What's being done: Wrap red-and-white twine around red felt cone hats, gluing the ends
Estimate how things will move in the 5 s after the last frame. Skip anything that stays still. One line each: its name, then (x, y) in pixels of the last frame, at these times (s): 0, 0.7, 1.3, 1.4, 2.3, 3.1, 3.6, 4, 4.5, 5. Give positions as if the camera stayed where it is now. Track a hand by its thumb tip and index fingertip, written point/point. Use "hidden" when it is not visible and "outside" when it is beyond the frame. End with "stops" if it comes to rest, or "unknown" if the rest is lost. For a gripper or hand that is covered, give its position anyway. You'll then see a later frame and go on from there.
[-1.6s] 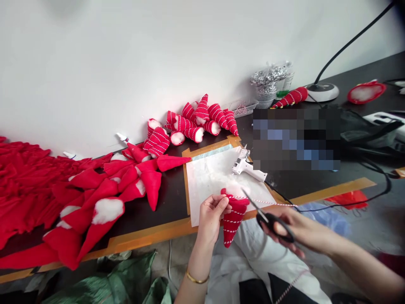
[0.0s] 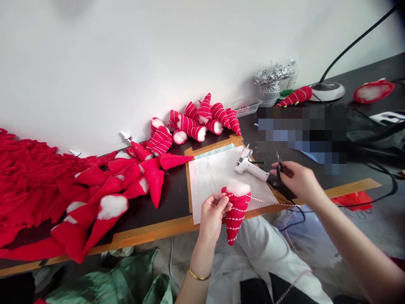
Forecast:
small black-handled scissors: (280, 169) (268, 151) stops
white hot glue gun: (250, 167) (249, 165) (259, 205) (259, 205) (260, 205) (262, 206) (259, 204) (258, 199) (260, 186) (268, 203)
red-and-white twine: (272, 203) (264, 198) (290, 285) (290, 285) (290, 285) (290, 285) (290, 285) (290, 285) (290, 285) hidden
left hand: (230, 198)/(225, 198) (229, 196)/(225, 196) (219, 193)/(220, 193) (220, 193)/(220, 193) (222, 193)/(222, 194) (223, 193)/(221, 193) (224, 193)/(221, 195) (224, 194)/(221, 196) (229, 194)/(228, 192) (224, 184)/(227, 195)
right hand: (271, 171)/(272, 172) (255, 170)/(250, 161) (253, 217)/(251, 215) (253, 218)/(250, 215) (252, 216)/(259, 224) (255, 219)/(258, 225) (252, 215)/(259, 224) (256, 214)/(254, 212) (246, 196)/(245, 200) (253, 209)/(254, 212)

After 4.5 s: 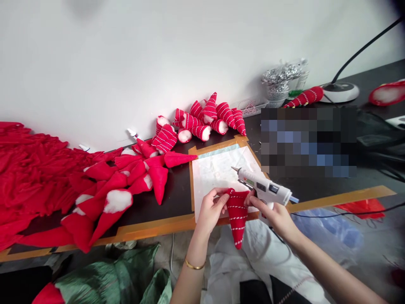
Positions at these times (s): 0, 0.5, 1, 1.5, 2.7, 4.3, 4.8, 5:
red cone hat wrapped in twine: (237, 215) (240, 212) (243, 214) (243, 214) (244, 212) (215, 146) (181, 110) (178, 116)
white hot glue gun: (265, 187) (272, 204) (267, 218) (266, 217) (271, 212) (263, 163) stops
left hand: (232, 194)/(231, 191) (227, 184)/(229, 194) (228, 183)/(229, 195) (228, 183)/(230, 195) (233, 188)/(233, 194) (215, 150)/(221, 144) (197, 122)/(194, 116) (186, 160)/(188, 155)
right hand: (249, 197)/(248, 200) (255, 210)/(257, 213) (256, 223)/(260, 230) (255, 222)/(259, 228) (257, 220)/(258, 224) (266, 167)/(265, 160) (271, 168)/(268, 163) (275, 165)/(271, 161)

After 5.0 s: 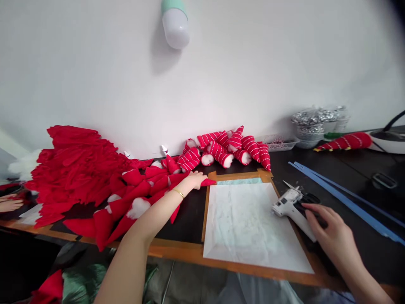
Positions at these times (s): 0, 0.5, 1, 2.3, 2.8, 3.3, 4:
plain red felt cone hat: (200, 182) (275, 216) (280, 224) (250, 229) (250, 229) (251, 230) (258, 229)
white hot glue gun: (292, 209) (299, 213) (299, 213) (301, 274) hidden hidden (321, 204)
left hand: (207, 182)/(209, 177) (245, 209)/(242, 193) (253, 208)/(244, 193) (255, 219)/(253, 211) (256, 220)/(254, 212) (256, 220)/(254, 212) (253, 223)/(246, 205)
right hand: (307, 212)/(302, 206) outside (327, 225)/(321, 216) (273, 265)/(274, 271) unknown

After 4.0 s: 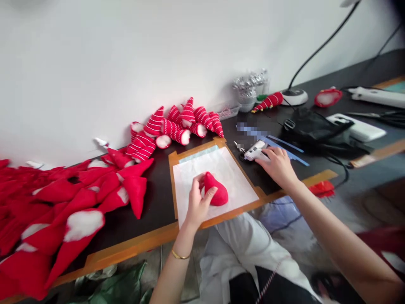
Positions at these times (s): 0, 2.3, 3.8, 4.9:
red-and-white twine: (267, 285) (226, 240) (185, 230) (188, 228)
left hand: (214, 187)/(206, 175) (234, 240)/(231, 243) (205, 181)/(205, 184) (208, 178)/(206, 184)

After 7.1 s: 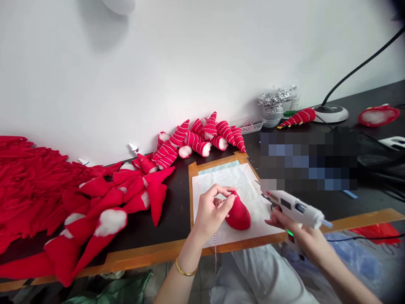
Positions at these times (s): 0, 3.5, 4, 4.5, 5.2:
plain red felt cone hat: (238, 213) (237, 214) (237, 214) (237, 213) (250, 233)
white hot glue gun: (295, 209) hidden hidden (288, 195) (263, 183)

